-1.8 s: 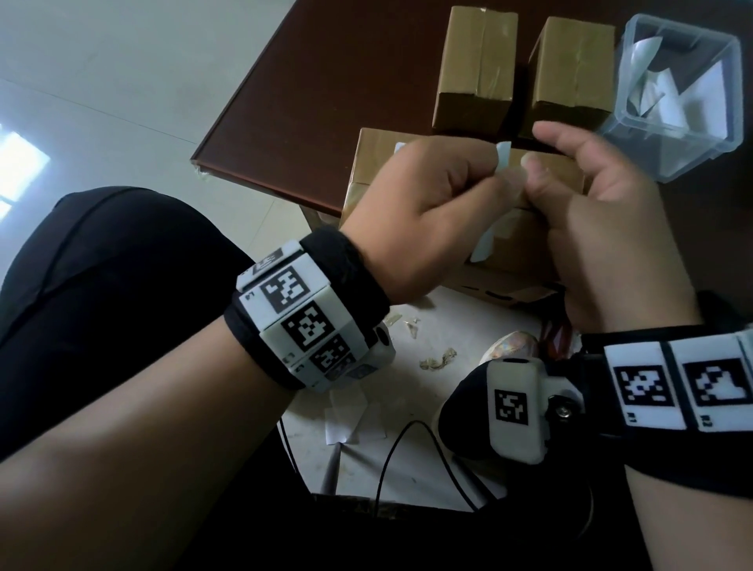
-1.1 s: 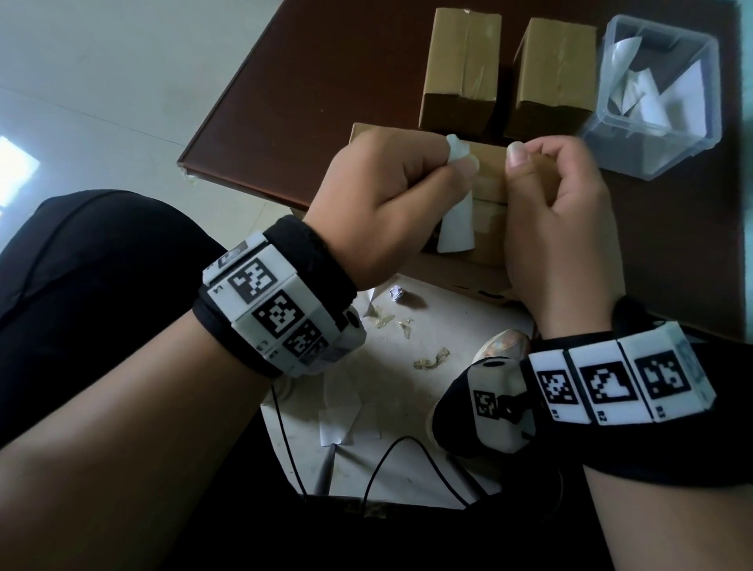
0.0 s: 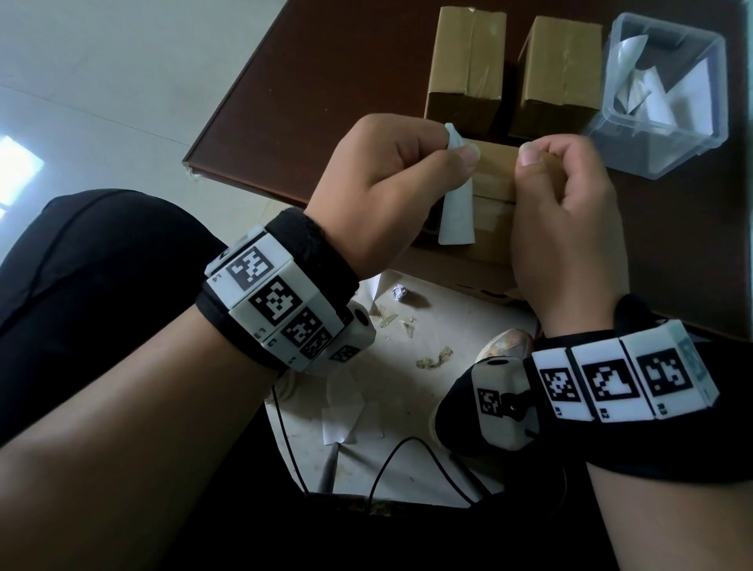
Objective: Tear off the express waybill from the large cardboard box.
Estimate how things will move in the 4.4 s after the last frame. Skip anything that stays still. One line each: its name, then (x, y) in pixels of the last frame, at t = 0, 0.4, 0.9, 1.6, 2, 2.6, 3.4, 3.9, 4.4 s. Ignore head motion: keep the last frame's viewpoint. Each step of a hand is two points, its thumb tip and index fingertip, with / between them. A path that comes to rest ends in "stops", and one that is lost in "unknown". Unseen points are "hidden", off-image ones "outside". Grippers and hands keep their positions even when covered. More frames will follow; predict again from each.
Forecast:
white express waybill: (458, 202) (456, 203) (454, 200) (452, 199) (450, 199) (450, 200) (451, 197) (447, 194) (448, 190)
left hand: (463, 149)/(420, 196) (465, 151)/(425, 191) (462, 147)/(427, 191) (462, 143)/(427, 187) (460, 147)/(425, 198) (459, 148)/(420, 195) (462, 146)/(417, 201) (458, 140)/(423, 188) (455, 135)/(419, 172)
right hand: (538, 147)/(522, 157) (539, 146)/(525, 153) (541, 147)/(524, 155) (539, 146)/(524, 153) (538, 146)/(524, 153) (539, 146)/(526, 151) (542, 146)/(528, 147) (543, 144)/(537, 130) (539, 143)/(538, 130)

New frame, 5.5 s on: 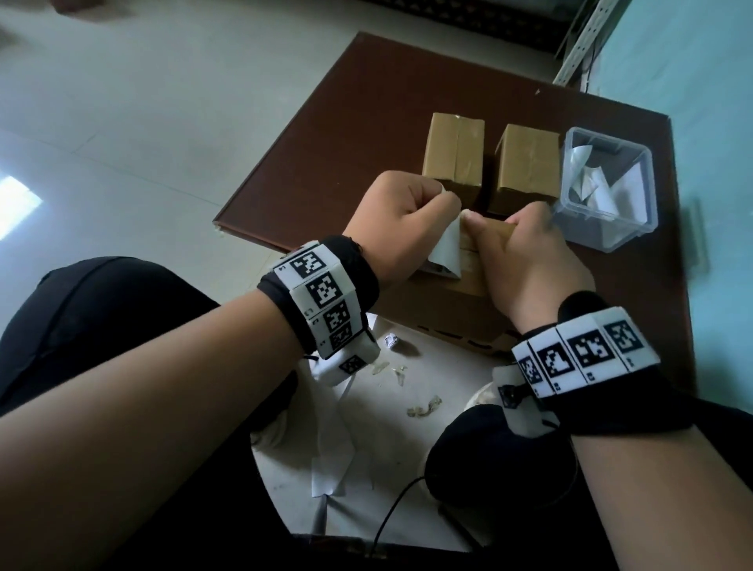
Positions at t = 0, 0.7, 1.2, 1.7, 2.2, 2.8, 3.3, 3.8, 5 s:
large cardboard box: (453, 288) (456, 287) (458, 284) (460, 281) (460, 281) (455, 281) (452, 277) (449, 274) (448, 270)
white express waybill: (447, 247) (450, 247) (454, 243) (455, 242) (459, 245) (461, 247) (465, 248) (462, 249) hidden
left hand: (443, 206)/(425, 234) (450, 203)/(423, 236) (452, 200)/(429, 233) (456, 193)/(429, 227) (461, 194)/(435, 228) (461, 193)/(434, 227) (468, 193)/(436, 229) (466, 190)/(444, 228) unknown
right hand: (474, 205)/(507, 228) (482, 198)/(491, 222) (483, 195)/(493, 229) (484, 192)/(490, 224) (503, 198)/(496, 209) (495, 197)/(483, 212) stops

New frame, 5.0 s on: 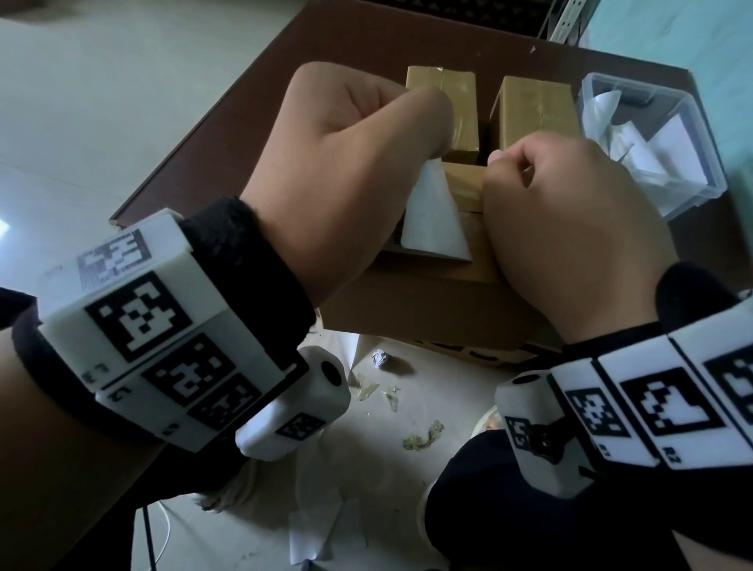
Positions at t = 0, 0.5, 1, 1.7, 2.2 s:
white express waybill: hidden (433, 214) (427, 214) (420, 202) (416, 197)
right hand: (501, 146)/(485, 186) (500, 147)/(484, 186) (495, 171)/(464, 165) (472, 159)/(435, 161) (482, 144)/(448, 175)

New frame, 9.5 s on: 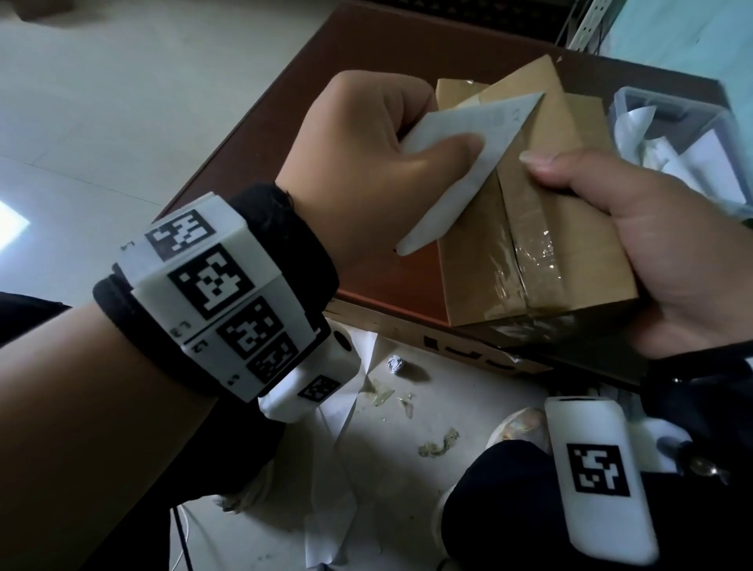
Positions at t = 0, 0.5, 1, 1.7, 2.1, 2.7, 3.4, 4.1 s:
large cardboard box: (529, 214) (484, 224) (493, 222) (479, 222) (493, 230) (494, 235) stops
white express waybill: (471, 168) (433, 168) (434, 171) (441, 170) (468, 173) (467, 180) (486, 173) (503, 160)
left hand: (470, 135)/(417, 176) (448, 126)/(391, 156) (447, 125)/(389, 160) (442, 130)/(399, 167) (471, 129)/(420, 166) (471, 133)/(427, 169) (485, 132)/(435, 172) (504, 112)/(458, 166)
right hand: (530, 164)/(509, 175) (497, 172)/(466, 188) (503, 161)/(468, 180) (499, 136)/(508, 107) (550, 143)/(580, 98) (553, 151)/(559, 99) (559, 163)/(567, 117) (567, 174)/(576, 123)

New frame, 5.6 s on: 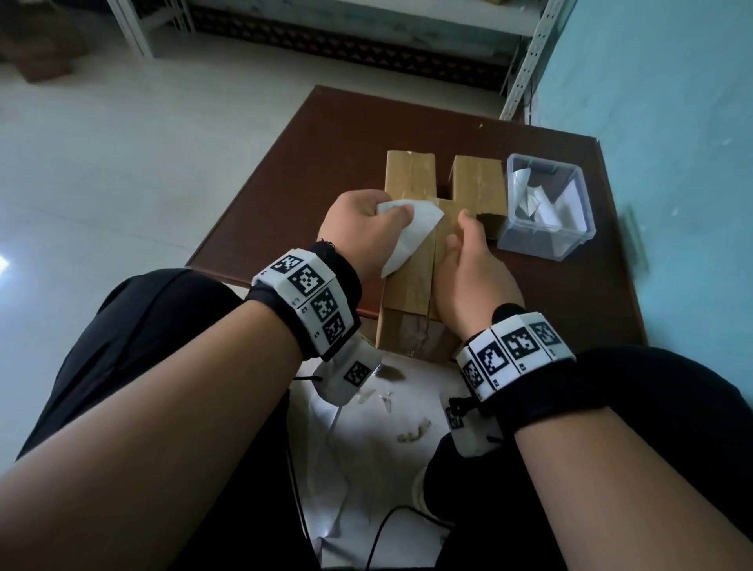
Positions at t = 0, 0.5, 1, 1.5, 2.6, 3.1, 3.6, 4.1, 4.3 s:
left hand: (407, 206)/(397, 233) (406, 202)/(394, 230) (403, 204)/(396, 228) (401, 202)/(397, 226) (402, 201)/(400, 228) (402, 200)/(402, 221) (400, 201)/(401, 223) (403, 197)/(408, 215) (404, 199)/(408, 219)
right hand: (459, 233)/(466, 206) (456, 236)/(466, 208) (454, 237)/(462, 213) (450, 244)/(459, 224) (449, 236)/(463, 231) stops

